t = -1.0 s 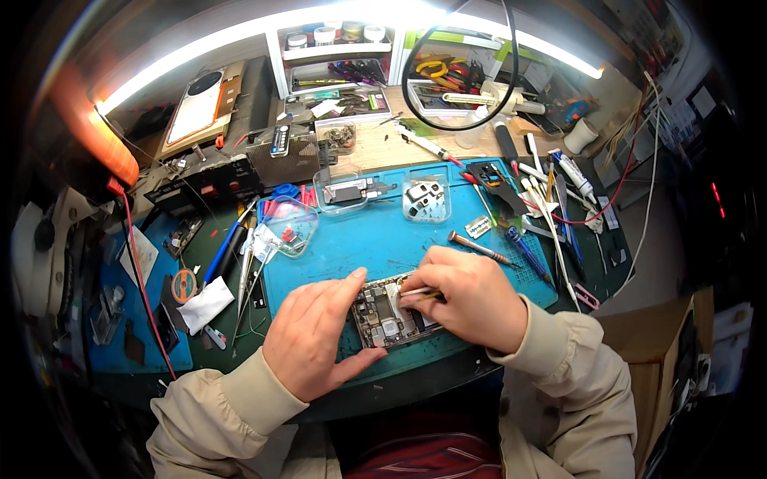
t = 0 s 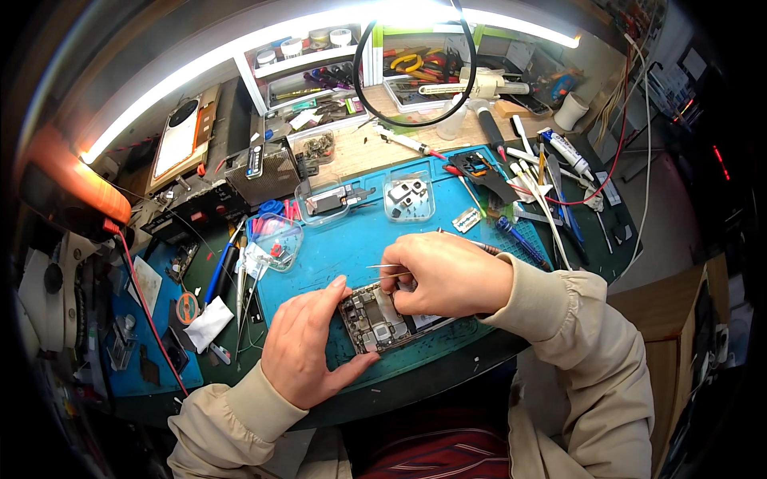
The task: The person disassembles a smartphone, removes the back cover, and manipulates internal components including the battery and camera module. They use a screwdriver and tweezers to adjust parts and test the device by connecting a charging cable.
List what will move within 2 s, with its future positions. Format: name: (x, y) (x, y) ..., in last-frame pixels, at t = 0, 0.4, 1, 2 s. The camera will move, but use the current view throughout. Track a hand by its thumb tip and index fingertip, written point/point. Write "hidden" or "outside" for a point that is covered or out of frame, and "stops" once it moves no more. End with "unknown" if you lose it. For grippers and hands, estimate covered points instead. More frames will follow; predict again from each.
metal tweezers: (393, 271) (417, 304) (427, 318) (411, 294)
right hand: (400, 298)/(393, 286) (416, 311)/(403, 306) (413, 319)/(406, 307) (405, 308)/(402, 289)

